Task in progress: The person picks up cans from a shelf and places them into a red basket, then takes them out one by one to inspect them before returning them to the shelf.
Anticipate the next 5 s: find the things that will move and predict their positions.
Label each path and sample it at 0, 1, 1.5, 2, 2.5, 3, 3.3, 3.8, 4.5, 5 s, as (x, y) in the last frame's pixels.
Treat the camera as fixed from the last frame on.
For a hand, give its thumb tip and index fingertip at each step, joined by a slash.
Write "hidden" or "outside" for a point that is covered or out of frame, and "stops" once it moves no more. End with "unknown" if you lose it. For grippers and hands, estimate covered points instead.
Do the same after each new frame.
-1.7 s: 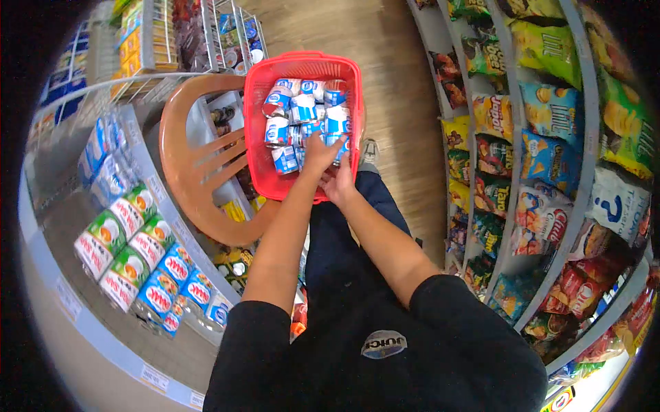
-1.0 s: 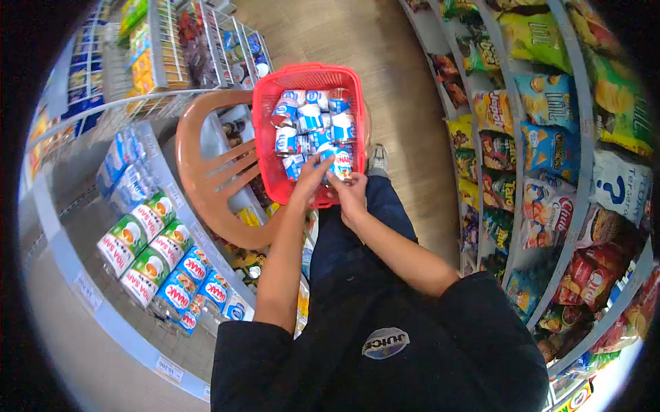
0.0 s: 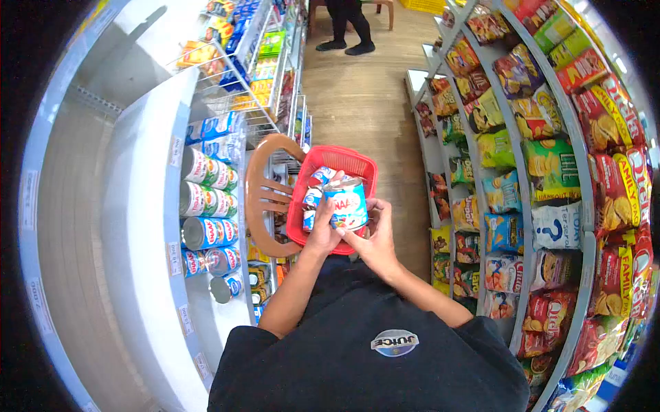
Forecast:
blue Enaak milk can: (346, 204) (236, 251) (208, 266) (207, 267) (207, 270) (211, 254) (210, 253) (210, 267) stops
left hand: (329, 196)/(341, 173) (251, 243)/(212, 253) (218, 260)/(190, 276) (213, 261)/(185, 279) (211, 263)/(183, 283) (209, 235)/(190, 230) (207, 235)/(188, 230) (213, 264)/(190, 275) (216, 265)/(193, 273) (307, 290)/(307, 287)
right hand: (341, 226)/(367, 199) (254, 253)/(224, 225) (224, 267)/(212, 249) (223, 269)/(211, 251) (225, 249)/(221, 222) (229, 243)/(222, 216) (229, 242)/(224, 218) (237, 274)/(227, 247) (242, 263)/(232, 239) (374, 195)/(376, 196)

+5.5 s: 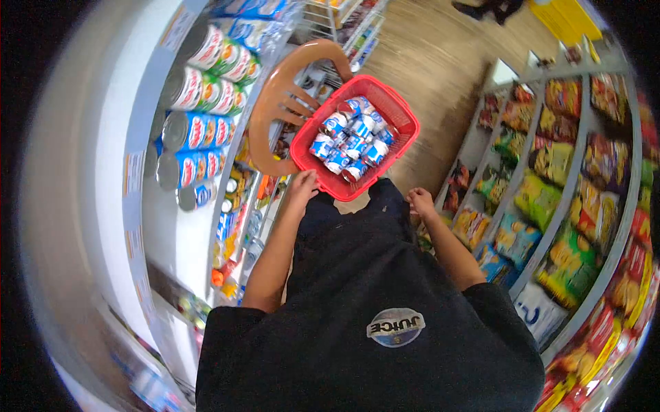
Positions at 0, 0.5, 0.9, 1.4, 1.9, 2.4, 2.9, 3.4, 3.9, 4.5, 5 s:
blue and white milk can: (322, 147) (322, 147) (321, 148) (321, 148) (327, 161) (317, 168) (259, 257) (197, 248) (172, 211) (173, 205) (172, 204)
left hand: (312, 169)/(313, 167) (314, 142)/(317, 155) (309, 140)/(326, 147) (314, 144)/(325, 146) (308, 139)/(321, 134) (297, 169)/(286, 144) (267, 266)/(228, 243) (212, 253)/(177, 248) (179, 205)/(154, 213) (179, 201)/(157, 205) (184, 204)/(157, 214)
right hand: (409, 187)/(407, 190) (343, 158)/(348, 160) (319, 133)/(334, 140) (317, 139)/(335, 139) (326, 169)/(344, 159) (324, 184)/(321, 155) (282, 284)/(251, 243) (212, 258)/(183, 233) (187, 218)/(172, 200) (192, 226)/(178, 195) (201, 226)/(181, 196)

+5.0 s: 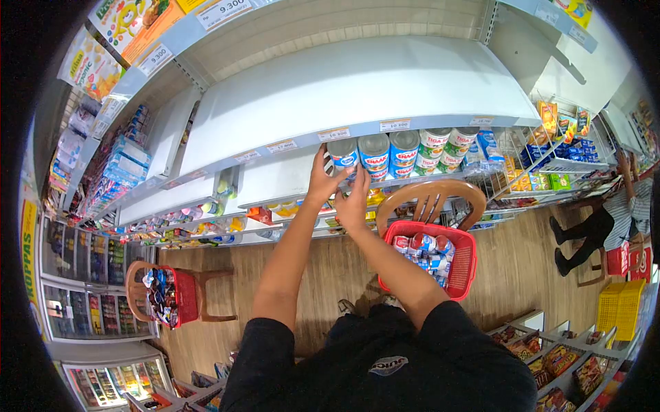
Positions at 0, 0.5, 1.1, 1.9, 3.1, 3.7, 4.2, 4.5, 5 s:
blue and white milk can: hidden hidden (401, 258) (407, 264) (406, 264) (405, 272) (368, 212) (338, 191) (318, 171)
left hand: (350, 165)/(325, 141) (336, 243)/(337, 237) (367, 256)/(370, 254) (409, 269)/(413, 256) (406, 271)/(408, 260) (411, 263)/(417, 260) (358, 218)/(375, 192) (337, 206)/(334, 171) (328, 178)/(304, 157)
right hand: (340, 186)/(361, 161) (372, 256)/(376, 249) (366, 291)/(365, 292) (402, 265)/(399, 272) (402, 261)/(402, 262) (395, 264)/(411, 273) (350, 218)/(381, 213) (326, 207)/(353, 182) (322, 186)/(333, 171)

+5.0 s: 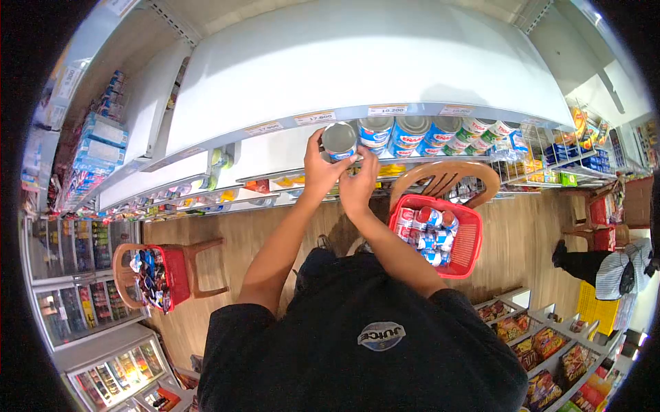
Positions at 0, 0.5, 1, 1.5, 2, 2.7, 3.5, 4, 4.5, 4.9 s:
blue and white milk can: (426, 242) (426, 242) (426, 242) (426, 242) (426, 242) (427, 243) (424, 253) (427, 269) (442, 269) (350, 230)
left hand: (354, 154)/(325, 127) (357, 156)/(328, 130) (352, 161)/(330, 129) (360, 194)/(356, 179) (414, 241)/(414, 237) (438, 251)/(431, 240) (441, 247)/(434, 253) (442, 255)/(435, 267) (443, 270)/(448, 250) (349, 236)/(347, 200)
right hand: (345, 161)/(361, 146) (352, 158)/(361, 149) (348, 171)/(366, 154) (408, 230)/(414, 229) (415, 262)/(411, 263) (426, 244)/(425, 252) (425, 247)/(423, 258) (425, 266)/(431, 277) (429, 277)/(454, 273) (337, 252)/(372, 223)

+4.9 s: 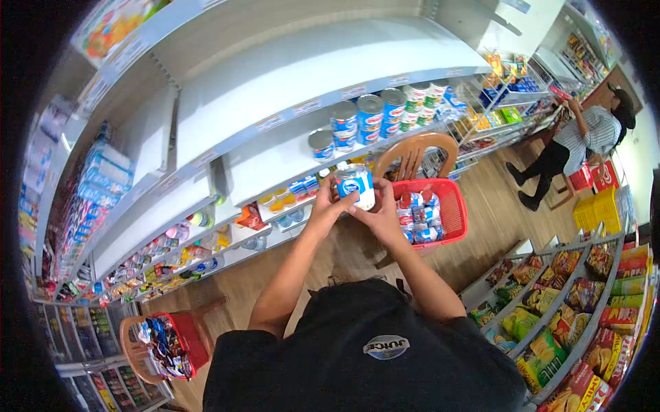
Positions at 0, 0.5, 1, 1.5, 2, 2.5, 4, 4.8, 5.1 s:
blue and white milk can: (354, 190) (314, 140) (317, 128) (320, 126) (320, 129) (327, 126) (328, 127) (319, 132) (317, 131)
left hand: (355, 191)/(343, 171) (323, 149)/(298, 128) (328, 136)/(299, 120) (330, 136)/(301, 119) (332, 139)/(299, 119) (354, 125)/(335, 114) (355, 129)/(338, 115) (332, 139)/(313, 128) (323, 158)/(302, 144)
right hand: (350, 205)/(369, 177) (317, 154)/(327, 124) (326, 145)/(334, 122) (327, 144)/(336, 123) (341, 150)/(359, 134) (343, 145)/(362, 134) (344, 147)/(363, 135) (322, 159)/(342, 140) (370, 189)/(377, 175)

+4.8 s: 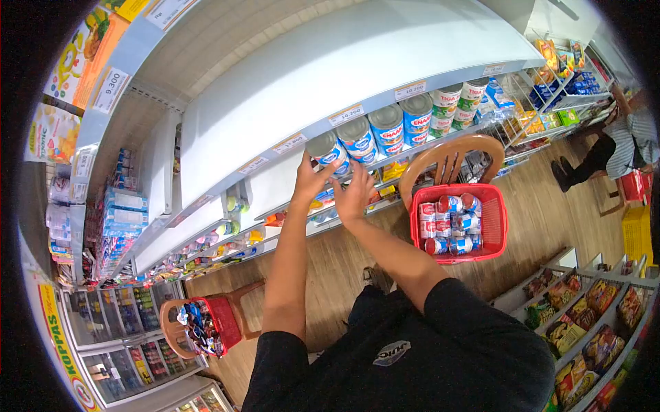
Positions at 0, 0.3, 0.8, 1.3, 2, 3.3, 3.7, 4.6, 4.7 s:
blue and white milk can: hidden hidden (463, 246) (463, 246) (464, 243) (481, 249) (467, 235) (368, 169) (369, 165)
left hand: (339, 160)/(321, 143) (330, 182)/(307, 166) (381, 240)/(381, 240) (422, 235)/(420, 235) (466, 234)/(463, 244) (495, 216)/(501, 239) (477, 232)/(473, 217) (380, 179)/(349, 161) (382, 176)/(350, 161)
right hand: (334, 179)/(355, 157) (387, 212)/(397, 197) (450, 292)/(453, 296) (421, 286)/(426, 287) (461, 246)/(473, 236) (476, 250)/(491, 253) (461, 247)/(476, 232) (373, 181)/(383, 156) (375, 177)/(383, 152)

